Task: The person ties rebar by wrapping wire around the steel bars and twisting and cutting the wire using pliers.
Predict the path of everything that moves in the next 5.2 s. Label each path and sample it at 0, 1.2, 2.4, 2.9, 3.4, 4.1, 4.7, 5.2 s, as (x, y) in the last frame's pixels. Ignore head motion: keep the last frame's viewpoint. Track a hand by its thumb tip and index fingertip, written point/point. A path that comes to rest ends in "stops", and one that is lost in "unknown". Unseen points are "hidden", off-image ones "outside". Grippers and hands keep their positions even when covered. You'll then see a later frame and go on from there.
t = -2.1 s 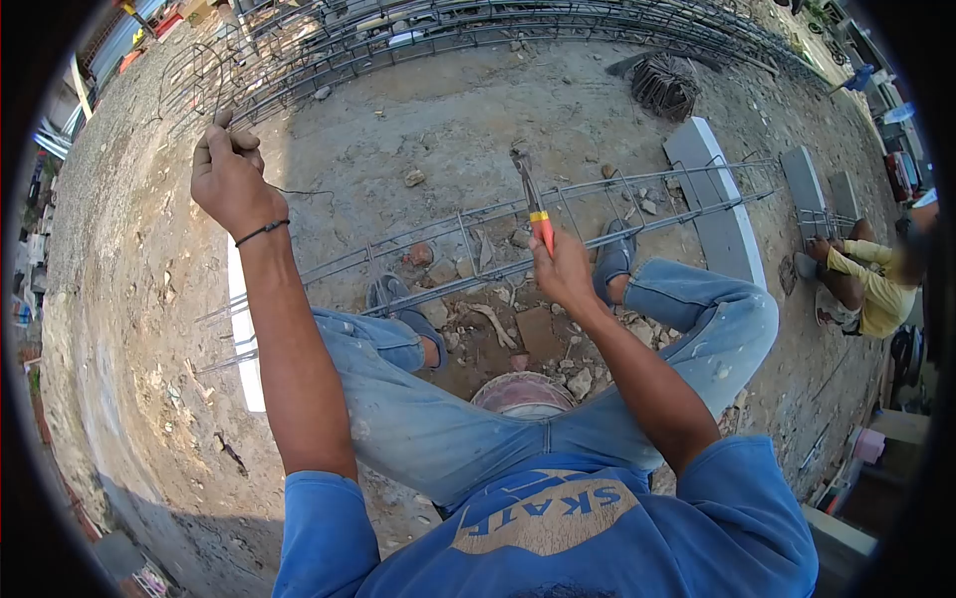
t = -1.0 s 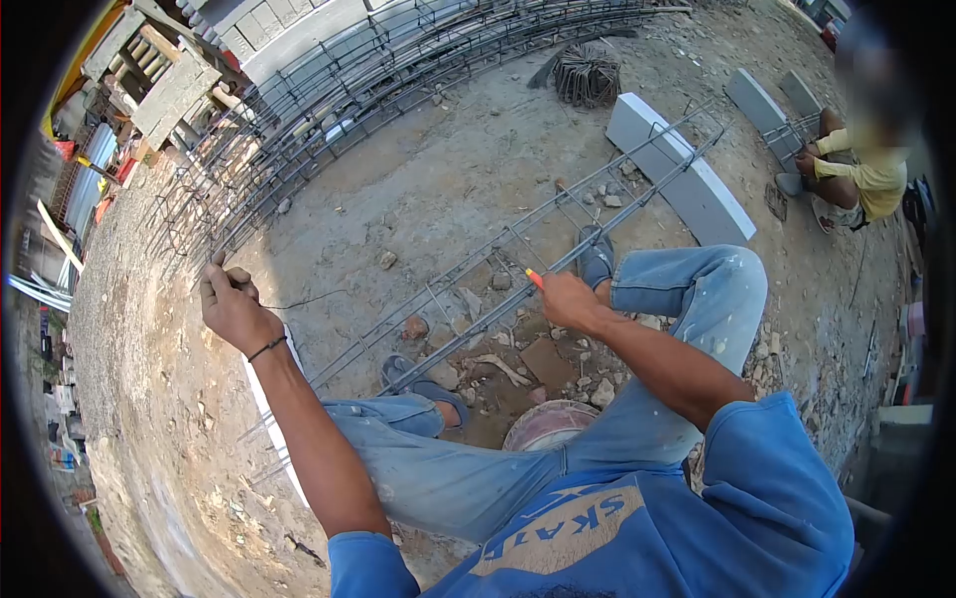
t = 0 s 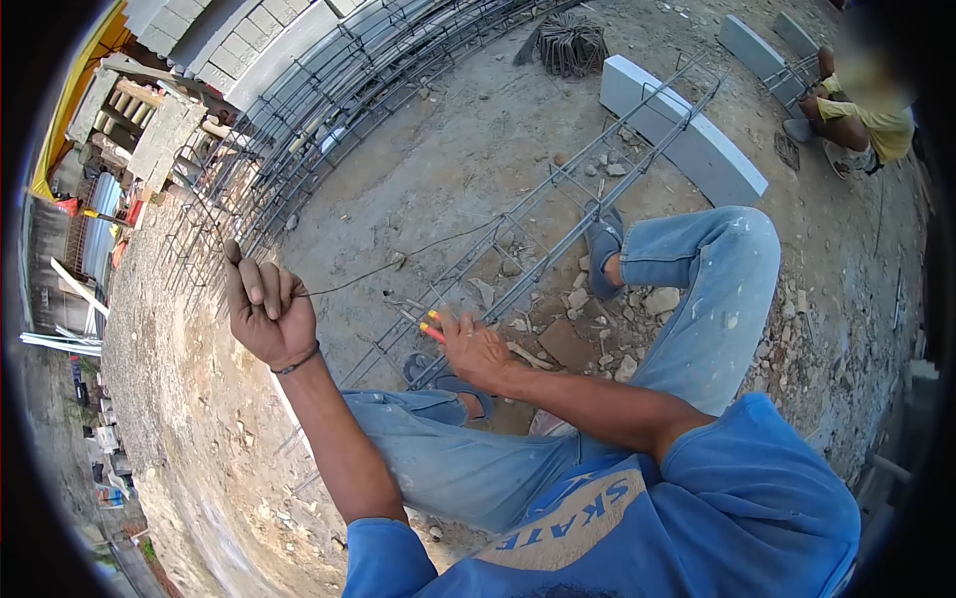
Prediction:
thin tie wire: (358, 278) (593, 227) (540, 319) (545, 278) (553, 296) (549, 271) (546, 261) (551, 252)
left hand: (225, 269)/(233, 235) (572, 264)/(591, 259) (544, 276)/(555, 282) (522, 259)/(523, 258) (525, 269)/(508, 240) (540, 259)/(540, 254) (537, 261)/(540, 252) (550, 242)/(545, 252)
right hand: (448, 346)/(449, 312) (615, 196)/(586, 200) (562, 349)/(561, 359) (557, 286)/(558, 298) (572, 308)/(568, 309) (556, 266)/(551, 272) (559, 255)/(559, 258) (559, 253)/(562, 253)

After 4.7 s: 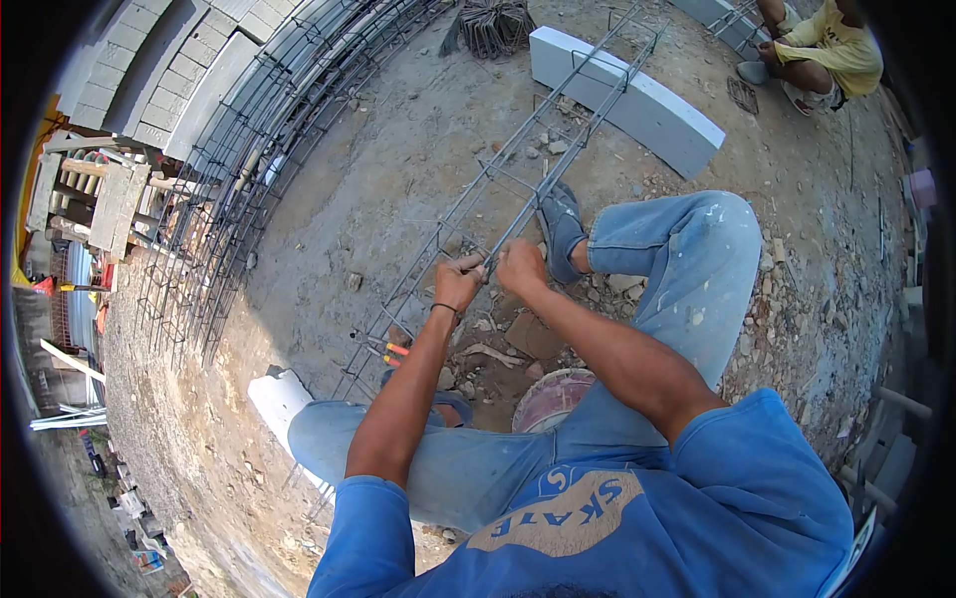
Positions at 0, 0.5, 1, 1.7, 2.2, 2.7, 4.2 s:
thin tie wire: (491, 266) (494, 257) (492, 257) (491, 254) (476, 253) (491, 247) (486, 252)
left hand: (481, 268)/(484, 258) (492, 247)/(487, 258) (490, 248)/(488, 259) (491, 246)/(489, 254) (481, 251)/(483, 258) (486, 243)/(487, 255) (477, 239)/(477, 251)
right hand: (503, 258)/(505, 260) (502, 257)/(506, 256) (502, 269)/(504, 269) (505, 260)/(508, 256) (478, 253)/(477, 248) (496, 243)/(499, 244) (489, 230)/(488, 242)

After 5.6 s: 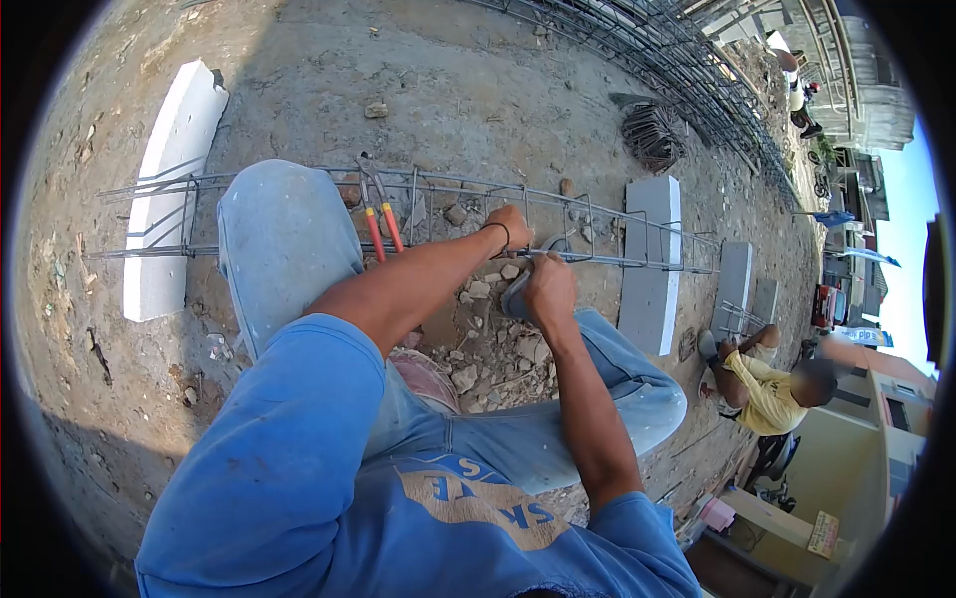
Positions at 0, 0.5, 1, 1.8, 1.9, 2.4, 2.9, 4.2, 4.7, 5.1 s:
red and yellow handled pliers: (378, 211) (378, 211) (382, 224) (580, 201) (598, 267) (545, 315) (550, 304) (556, 301) (575, 286) (566, 293)
thin tie wire: (532, 254) (534, 263) hidden hidden hidden (539, 336) (542, 333) (603, 291) (638, 280) (635, 278)
right hand: (536, 269)/(537, 268) (520, 273)/(515, 279) (376, 202)/(401, 187) (559, 199)/(555, 202) (585, 266)/(585, 273) (539, 324)/(537, 327) (546, 312)/(549, 317) (561, 311)/(573, 311) (582, 293)/(593, 297) (571, 297)/(576, 305)

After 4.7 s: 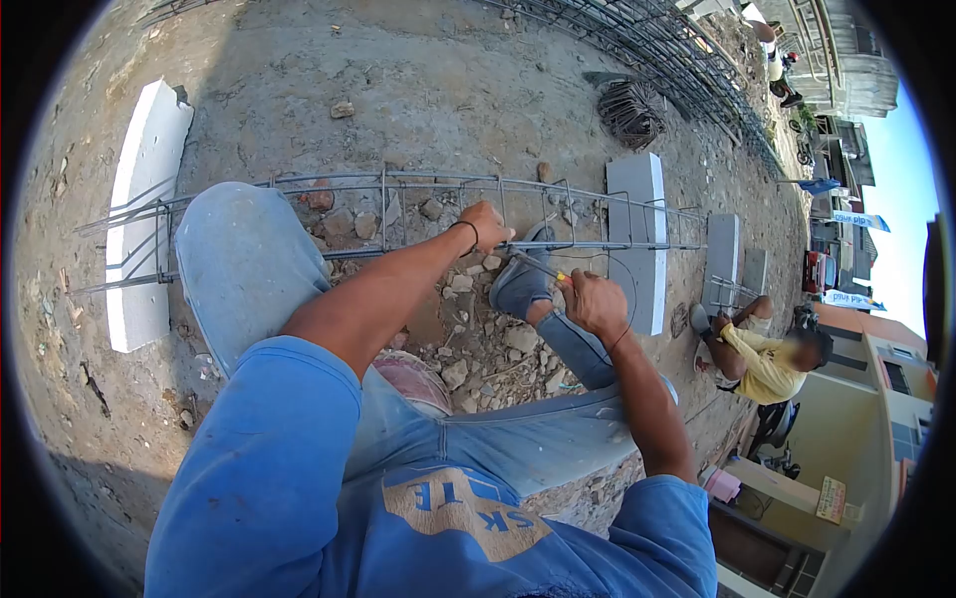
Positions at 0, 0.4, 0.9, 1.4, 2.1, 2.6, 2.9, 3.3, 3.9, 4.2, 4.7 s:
red and yellow handled pliers: (559, 275) (551, 281) (553, 284) (542, 296) (548, 292) (539, 296) (550, 290) (539, 297) (543, 296) (530, 308) (534, 313)
thin tie wire: (623, 266) (620, 263) (607, 276) (567, 304) (575, 300) (584, 295) (589, 299) (578, 312) (572, 297) hidden hidden
left hand: (512, 232)/(497, 244) (511, 237)/(497, 241) (512, 231)/(496, 241) (512, 256)/(497, 238) (550, 263)/(552, 274) (545, 259)/(548, 276) (549, 254)/(550, 276) (549, 264)/(549, 279) (549, 260)/(551, 276) (539, 259)/(540, 275) (536, 273)/(518, 277)
right hand: (566, 283)/(577, 286) (555, 287)/(561, 294) (551, 308)/(566, 298) (542, 326)/(553, 310) (552, 320)/(559, 307) (537, 318)/(543, 324) (543, 318)/(559, 295) (539, 317)/(539, 319) (540, 317)/(548, 311) (530, 321)/(522, 327) (525, 322)/(521, 331)

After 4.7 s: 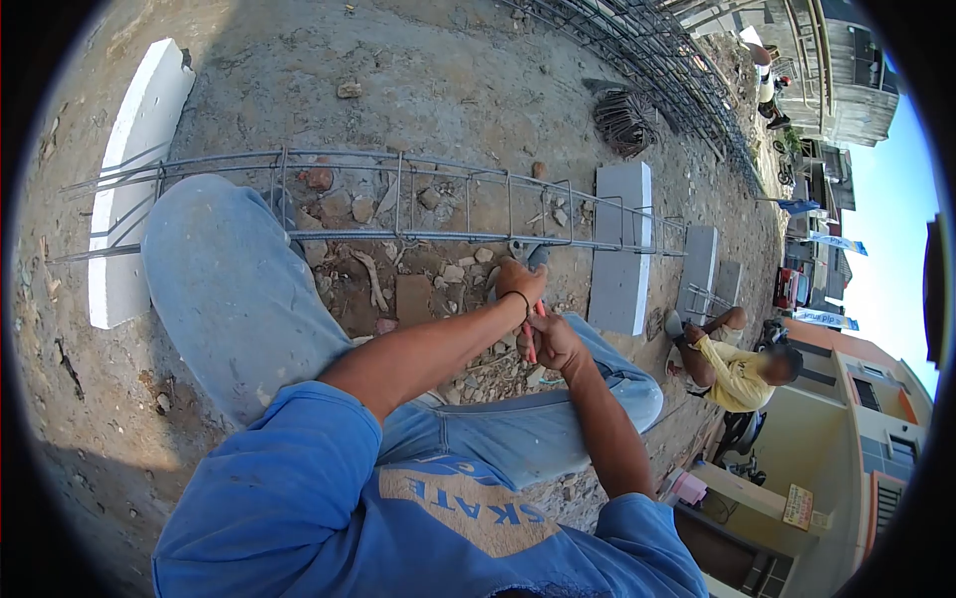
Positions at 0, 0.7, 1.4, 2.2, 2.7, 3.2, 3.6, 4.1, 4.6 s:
red and yellow handled pliers: (532, 305) (524, 296) (530, 293) (531, 292) (530, 293) (561, 299) (570, 289) (507, 294) (487, 315)
thin tie wire: hidden hidden hidden hidden hidden hidden (561, 289) (496, 251) (373, 191)
left hand: (534, 267)/(515, 270) (537, 272)/(512, 267) (543, 262)/(523, 270) (538, 263)/(522, 274) (540, 267)/(527, 273) (578, 275)/(564, 276) (586, 299)/(568, 293) (514, 259)/(504, 266) (450, 91)/(438, 122)
right hand: (524, 314)/(520, 322) (519, 325)/(510, 320) (529, 317)/(521, 318) (522, 313)/(520, 313) (514, 324)/(530, 329) (544, 315)/(536, 324) (565, 323)/(565, 323) (486, 345)/(482, 330) (474, 347)/(472, 346)

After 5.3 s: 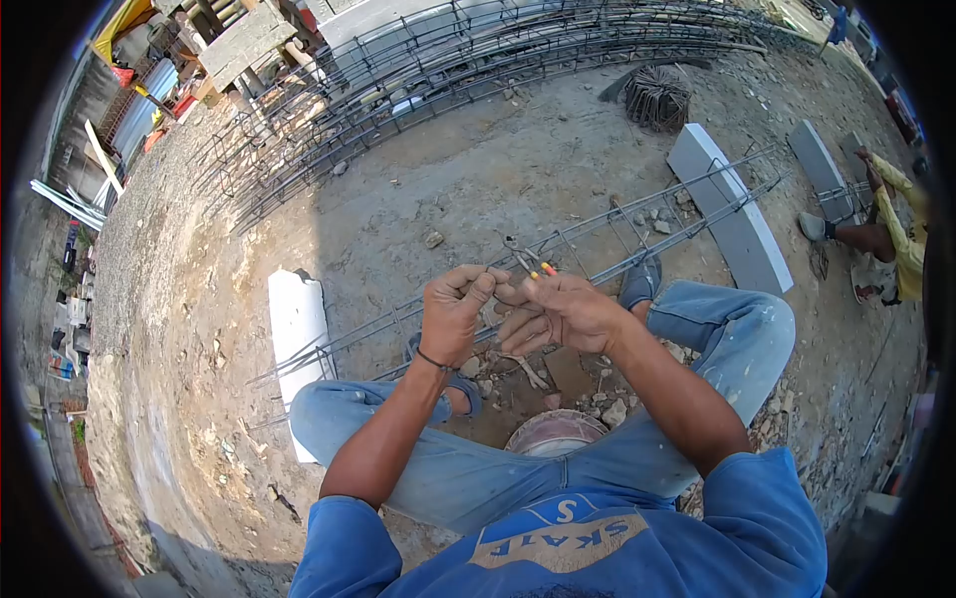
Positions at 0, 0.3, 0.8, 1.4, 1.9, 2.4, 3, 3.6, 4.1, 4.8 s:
thin tie wire: (496, 277) (529, 292) (512, 287) (471, 295) (498, 272) (491, 257) (537, 243) (516, 290) (590, 251) (599, 196)
left hand: (494, 279)/(503, 278) (522, 275)/(526, 269) (476, 241)/(486, 249) (406, 216)/(403, 208) (449, 215)/(462, 209) (404, 210)/(425, 215) (401, 202)/(430, 208) (462, 212)/(475, 196) (480, 236)/(486, 233) (577, 259)/(581, 258)
right hand: (526, 277)/(511, 300) (538, 296)/(532, 310) (526, 309)/(514, 315) (528, 342)/(516, 346) (552, 323)/(549, 327) (589, 293)/(572, 309) (607, 256)/(604, 264) (540, 395)/(537, 418) (662, 254)/(626, 259) (585, 206)/(587, 211)

